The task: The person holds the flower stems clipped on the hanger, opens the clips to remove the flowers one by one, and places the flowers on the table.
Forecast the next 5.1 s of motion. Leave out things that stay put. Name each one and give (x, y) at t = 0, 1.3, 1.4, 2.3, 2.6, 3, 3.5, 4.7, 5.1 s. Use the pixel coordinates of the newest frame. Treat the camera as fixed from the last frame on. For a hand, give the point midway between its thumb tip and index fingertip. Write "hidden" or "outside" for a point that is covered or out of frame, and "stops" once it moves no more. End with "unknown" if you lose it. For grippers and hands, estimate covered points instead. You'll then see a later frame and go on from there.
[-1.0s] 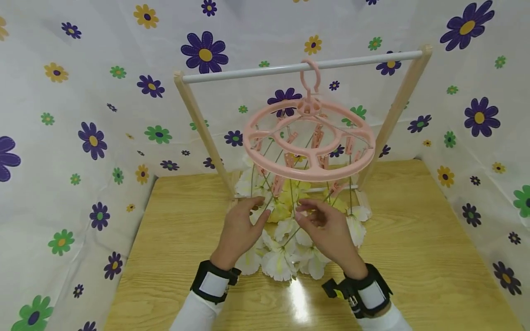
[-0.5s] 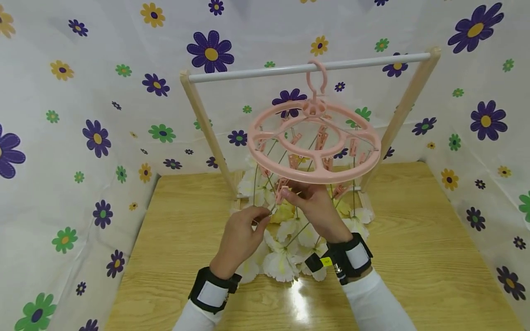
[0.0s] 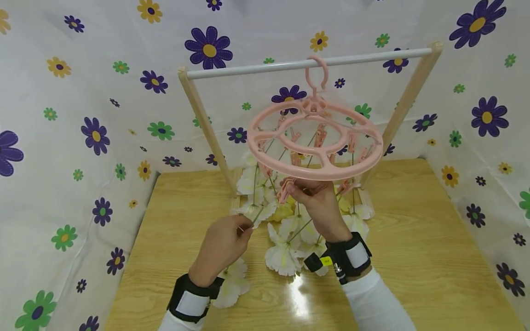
white artificial flower: (233, 279) (150, 223) (149, 223) (148, 251) (147, 266) stops
white artificial flower: (282, 254) (282, 254) (282, 254) (282, 254) (282, 254) (273, 281) (270, 299) (199, 303) (180, 306)
left hand: (244, 225) (143, 228) (143, 228) (167, 219) (252, 212) (307, 221) (308, 218) (220, 215) (190, 222)
right hand: (277, 183) (336, 192) (336, 186) (324, 186) (324, 187) (319, 187) (320, 188) (329, 183) (329, 183)

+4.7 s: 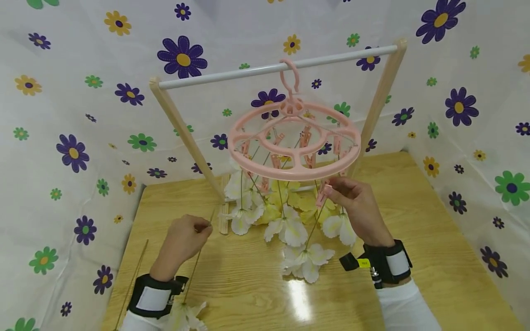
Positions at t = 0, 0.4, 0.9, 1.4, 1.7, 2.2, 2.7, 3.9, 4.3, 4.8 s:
white artificial flower: (185, 316) (169, 321) (168, 257) (159, 292) (161, 290) (163, 286) (166, 281) stops
white artificial flower: (307, 260) (307, 260) (307, 260) (307, 260) (307, 260) (307, 260) (307, 260) (292, 293) (264, 311) (209, 319)
left hand: (208, 223) (178, 234) (166, 240) (169, 242) (172, 240) (191, 224) (273, 215) (305, 221) (280, 234) (215, 235)
right hand: (312, 183) (312, 183) (335, 182) (335, 170) (331, 160) (330, 164) (326, 169) (319, 183) (320, 183) (323, 178)

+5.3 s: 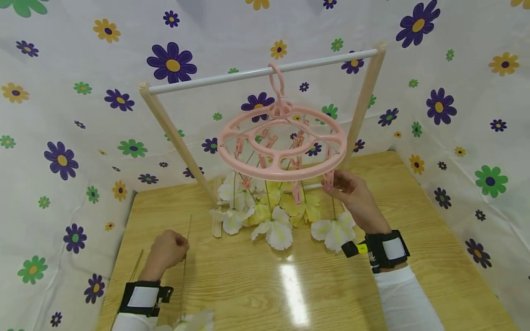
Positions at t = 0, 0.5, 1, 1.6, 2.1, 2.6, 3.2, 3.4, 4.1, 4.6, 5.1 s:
pink round clip hanger: (282, 142) (283, 141) (283, 143) (278, 146) (275, 149) (274, 150) (274, 149) (274, 149) (275, 151) (280, 149) (282, 146)
white artificial flower: (192, 321) (190, 319) (194, 318) (182, 276) stops
white artificial flower: (334, 231) (334, 231) (326, 237) (308, 259) (281, 275) (276, 278) (276, 290) (276, 291) (278, 297) (250, 313) (217, 310)
left hand: (186, 242) (176, 249) (180, 248) (234, 231) (285, 235) (285, 238) (286, 245) (286, 245) (287, 247) (251, 254) (209, 255)
right hand: (313, 180) (320, 181) (312, 194) (304, 216) (288, 229) (287, 232) (306, 187) (304, 189) (305, 192) (318, 182) (326, 173)

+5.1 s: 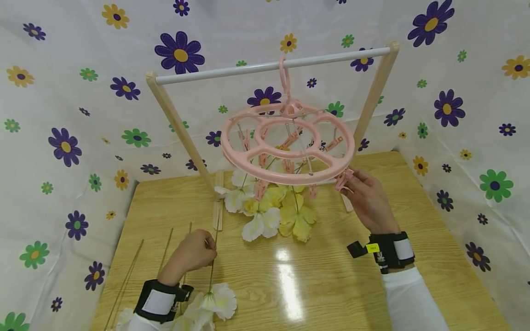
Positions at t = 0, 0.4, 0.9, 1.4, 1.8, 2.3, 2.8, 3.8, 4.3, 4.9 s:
yellow artificial flower: (296, 220) (296, 220) (296, 220) (297, 243) (301, 258) (301, 256) (301, 253) (308, 279) (300, 284) (274, 279)
left hand: (209, 247) (201, 253) (200, 254) (202, 251) (244, 210) (275, 190) unknown
right hand: (330, 171) (315, 180) (285, 198) (281, 215) (282, 224) (282, 222) (282, 220) (285, 242) (279, 251) (261, 245)

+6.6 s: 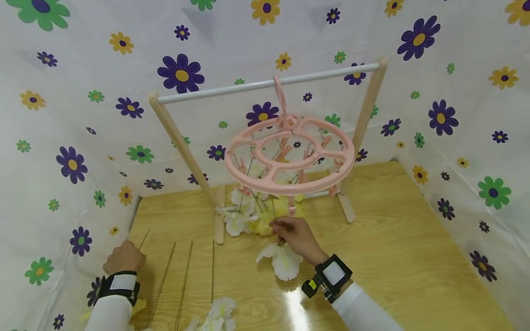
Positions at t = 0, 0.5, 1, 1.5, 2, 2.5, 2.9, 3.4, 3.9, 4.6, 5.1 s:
yellow artificial flower: (132, 308) (93, 307) stops
white artificial flower: (282, 259) (284, 263) (282, 265) (282, 266) (284, 265) (290, 274) (291, 283) (289, 288) (271, 277) (177, 254) (159, 270)
left hand: (136, 248) (201, 222) (258, 187) (266, 177) (266, 177) (268, 175) (268, 174) (260, 191) (261, 234) (175, 202) (156, 218)
right hand: (262, 222) (271, 225) (272, 226) (270, 226) (270, 227) (273, 240) (272, 248) (270, 254) (257, 244) (251, 206) (240, 209)

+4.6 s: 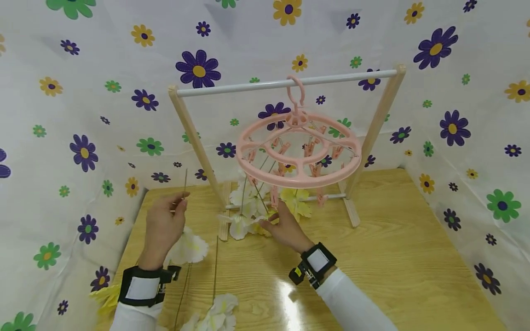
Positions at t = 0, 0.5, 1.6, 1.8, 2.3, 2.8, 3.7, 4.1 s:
white artificial flower: (187, 246) (164, 263) (166, 266) (163, 266) (150, 266) stops
yellow artificial flower: (262, 228) (262, 228) (285, 261) (283, 264) (287, 284) (293, 286) (300, 288) (298, 286)
left hand: (184, 196) (163, 211) (168, 219) (200, 205) (270, 199) (275, 202) (271, 193) (268, 195)
right hand: (258, 204) (246, 206) (267, 228) (268, 230) (271, 239) (271, 240) (275, 248) (270, 246)

